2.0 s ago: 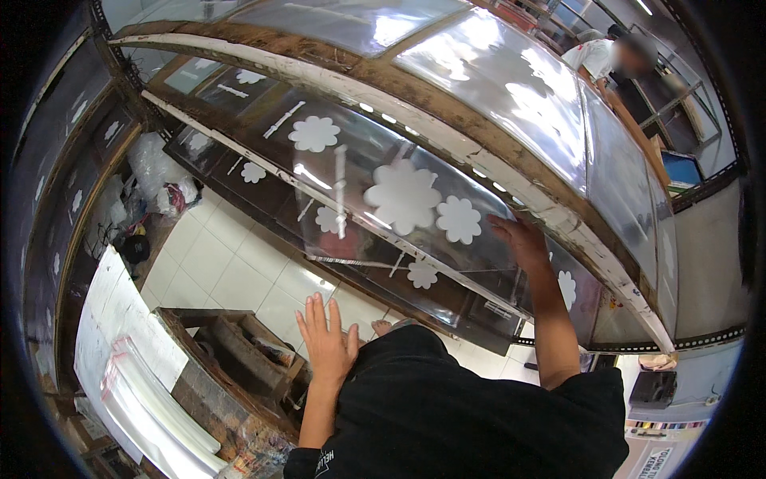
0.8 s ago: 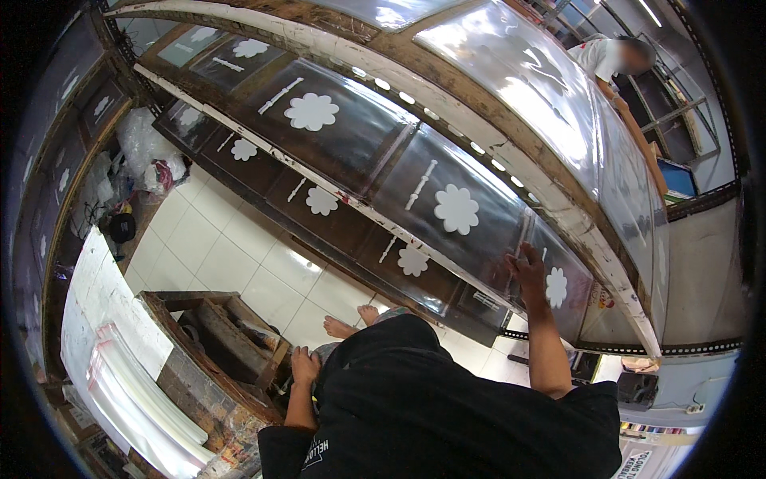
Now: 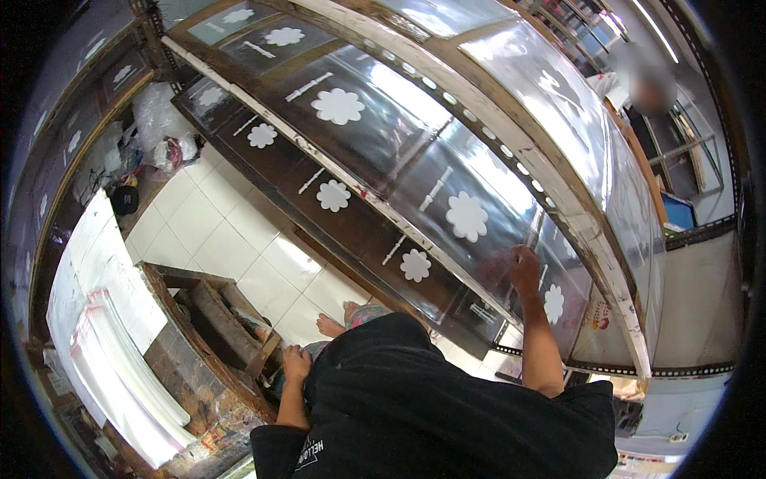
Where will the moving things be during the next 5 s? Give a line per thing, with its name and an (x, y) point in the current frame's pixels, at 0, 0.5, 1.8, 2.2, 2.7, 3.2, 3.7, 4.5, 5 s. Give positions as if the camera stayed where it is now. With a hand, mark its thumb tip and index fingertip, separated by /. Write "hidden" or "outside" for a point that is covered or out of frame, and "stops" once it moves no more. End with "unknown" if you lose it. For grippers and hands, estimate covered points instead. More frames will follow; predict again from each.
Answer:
clear plastic bag with white flower print: hidden hidden (168, 446) (160, 424) (181, 340) (210, 260) (329, 83) (397, 71) (392, 68)
left hand: (305, 350)/(299, 346) (303, 357)/(297, 355) (175, 395)/(144, 402) (157, 383)/(136, 374) (226, 312)/(211, 291) (287, 279)/(264, 250) (273, 311)/(256, 294) (289, 346)/(281, 342) (286, 342)/(279, 339)
right hand: (512, 251)/(512, 249) (425, 148)/(426, 135) (232, 234)/(222, 229) (225, 280)/(214, 272) (180, 273)/(164, 253) (251, 181)/(226, 177) (434, 82)/(428, 70) (471, 115)/(479, 106) (463, 113)/(469, 105)

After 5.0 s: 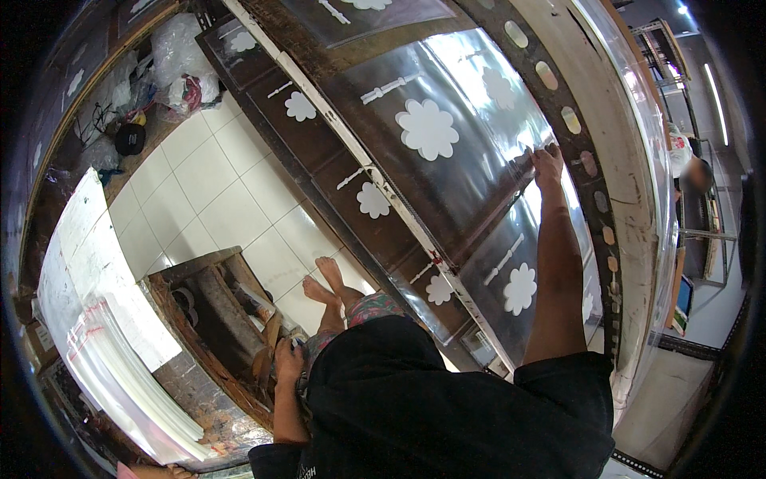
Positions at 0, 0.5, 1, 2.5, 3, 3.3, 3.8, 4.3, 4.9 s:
clear plastic bag with white flower print: (496, 90) (488, 88) (497, 112) stops
clear plastic bag with white flower print: hidden hidden hidden outside (183, 467) (174, 440) (186, 378) (267, 210) (423, 128)
left hand: (298, 348)/(289, 341) (298, 349)/(289, 341) (299, 346)/(291, 338) (241, 373)/(220, 371) (187, 424)/(156, 434) (172, 408)/(151, 404) (245, 366)/(219, 347) (326, 341)/(301, 317) (293, 323)/(278, 303)
right hand: (537, 149)/(543, 140) (538, 150)/(549, 141) (529, 158)/(529, 151) (253, 262)/(244, 257) (272, 274)/(264, 268) (276, 298)/(267, 288) (197, 327)/(182, 312) (411, 167)/(407, 120) (487, 210)/(505, 190)

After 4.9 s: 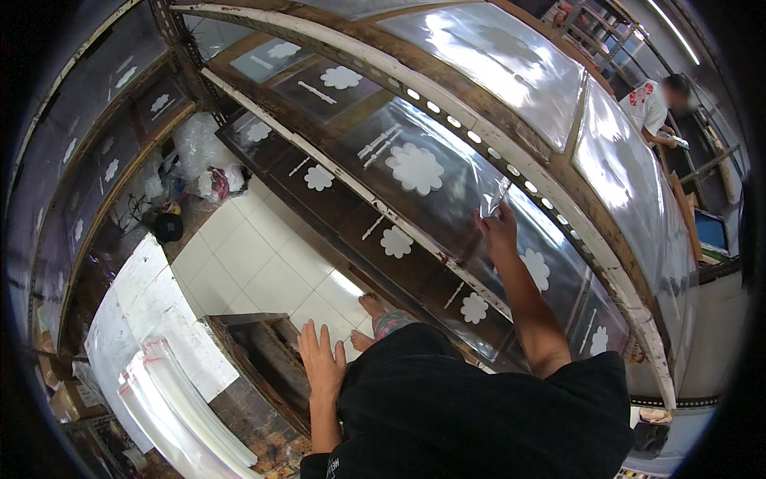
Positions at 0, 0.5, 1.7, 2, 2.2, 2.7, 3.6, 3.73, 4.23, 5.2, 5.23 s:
clear plastic bag with white flower print: hidden hidden hidden hidden hidden hidden outside outside (201, 466) (250, 216) (257, 203)
left hand: (338, 345)/(324, 328) (341, 354)/(328, 339) (339, 357)/(327, 343) (336, 356)/(324, 343) (333, 356)/(320, 345) (325, 351)/(309, 343) (269, 396)/(247, 406) (255, 418)/(228, 434) (214, 417)/(196, 415) (279, 321)/(254, 303) (276, 320)/(253, 303)
right hand: (484, 218)/(496, 198) (477, 216)/(494, 200) (469, 217)/(476, 206) (448, 204)/(451, 190) (393, 210)/(390, 193) (309, 201)/(301, 187) (262, 288)/(252, 286) (269, 290)/(259, 288) (265, 308)/(252, 302) (284, 133)/(279, 133) (296, 116)/(290, 114)

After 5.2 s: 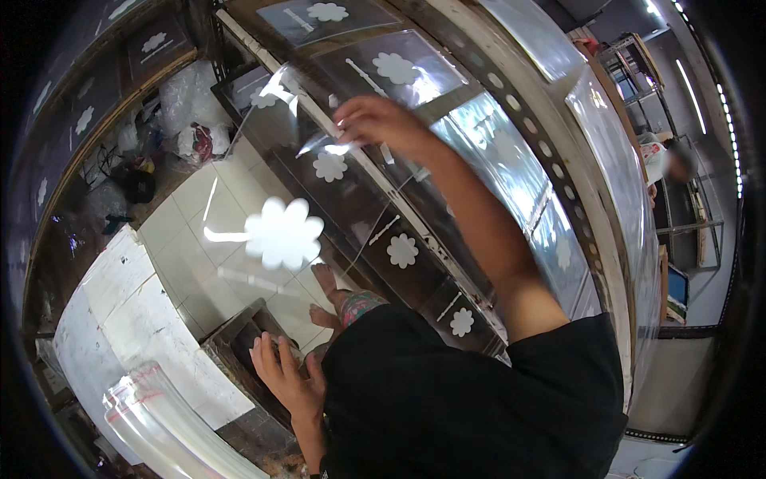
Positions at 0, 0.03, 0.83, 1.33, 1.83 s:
clear plastic bag with white flower print: (285, 231) (292, 211) (411, 93) (416, 97) (422, 100)
left hand: (310, 353)/(285, 337) (305, 351)/(281, 334) (328, 346)/(318, 346) (331, 347)/(318, 344) (343, 346)/(323, 339)
right hand: (346, 130)/(335, 125) (363, 110)/(352, 104) (452, 56)/(450, 57) (464, 56)/(467, 59) (527, 128)/(527, 123)

